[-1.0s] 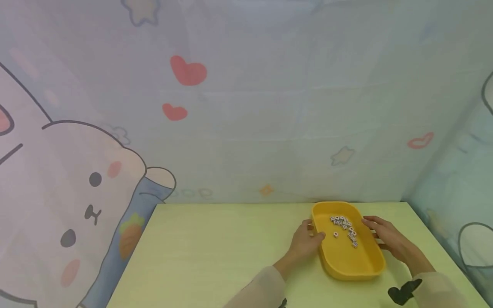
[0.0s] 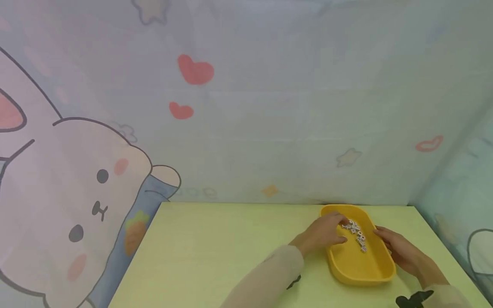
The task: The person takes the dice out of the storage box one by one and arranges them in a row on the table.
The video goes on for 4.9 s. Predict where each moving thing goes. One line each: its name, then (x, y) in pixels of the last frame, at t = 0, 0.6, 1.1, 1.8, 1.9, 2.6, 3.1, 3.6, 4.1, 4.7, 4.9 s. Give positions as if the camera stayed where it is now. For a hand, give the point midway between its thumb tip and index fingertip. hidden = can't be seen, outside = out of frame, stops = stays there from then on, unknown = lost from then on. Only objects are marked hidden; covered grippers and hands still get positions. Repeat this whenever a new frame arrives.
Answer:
small white die: (342, 238) (342, 238) hidden hidden hidden hidden hidden (347, 239) (339, 222) (303, 240) (303, 245)
left hand: (338, 227) (340, 231) (339, 234) (337, 238) (337, 238) (338, 235) (338, 234) (340, 233) (333, 219) (299, 235) (298, 239)

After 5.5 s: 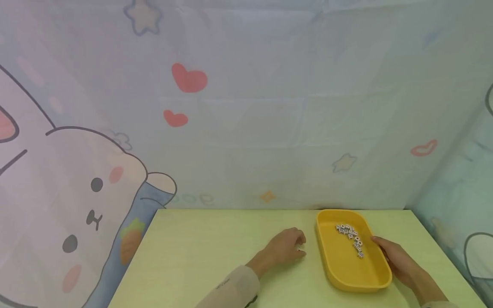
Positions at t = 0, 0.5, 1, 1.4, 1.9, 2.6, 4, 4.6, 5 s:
small white die: (360, 255) (360, 255) (360, 255) (361, 255) (361, 254) hidden (294, 248) stops
left hand: (299, 242) (331, 234) (349, 242) (356, 246) (352, 247) (352, 249) (289, 244) stops

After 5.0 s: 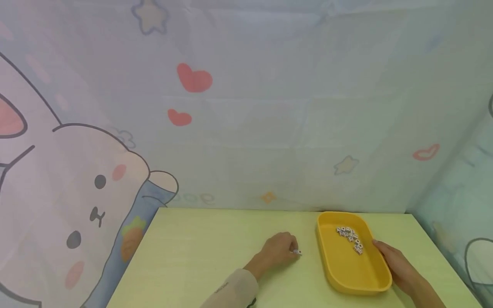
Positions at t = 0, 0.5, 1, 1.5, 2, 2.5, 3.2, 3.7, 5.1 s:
left hand: (292, 248) (293, 246) (313, 235) (335, 234) (345, 235) (348, 239) (350, 246) stops

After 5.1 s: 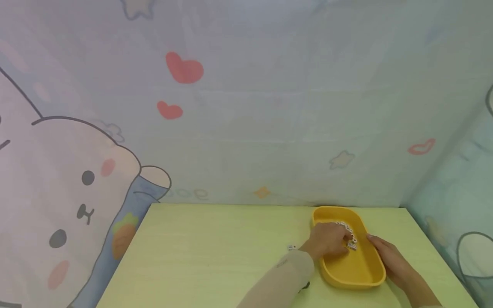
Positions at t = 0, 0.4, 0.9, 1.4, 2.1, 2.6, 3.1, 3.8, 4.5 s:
small white die: hidden hidden hidden hidden (351, 244) (307, 237) (284, 244) (286, 247) hidden
left hand: (342, 240) (342, 241) (347, 239) (345, 244) (345, 240) (303, 233) (280, 239) (283, 242) (288, 239)

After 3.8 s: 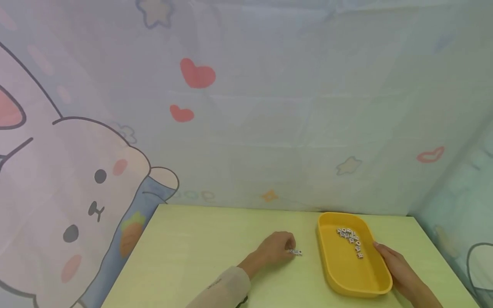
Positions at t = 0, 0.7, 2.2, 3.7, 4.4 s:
left hand: (289, 246) (294, 243) (353, 243) (355, 247) (356, 252)

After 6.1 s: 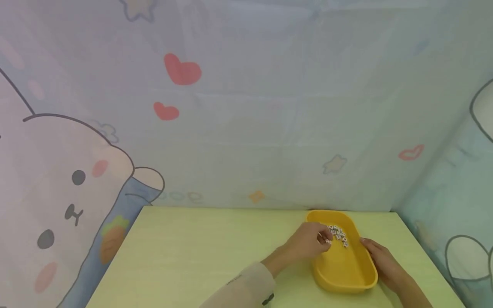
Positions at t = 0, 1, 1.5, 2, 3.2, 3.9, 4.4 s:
small white die: (329, 242) (275, 247) (276, 248) (276, 249) (277, 252) hidden hidden
left hand: (323, 239) (271, 242) (272, 244) (275, 244) (289, 234) (314, 227) (328, 230)

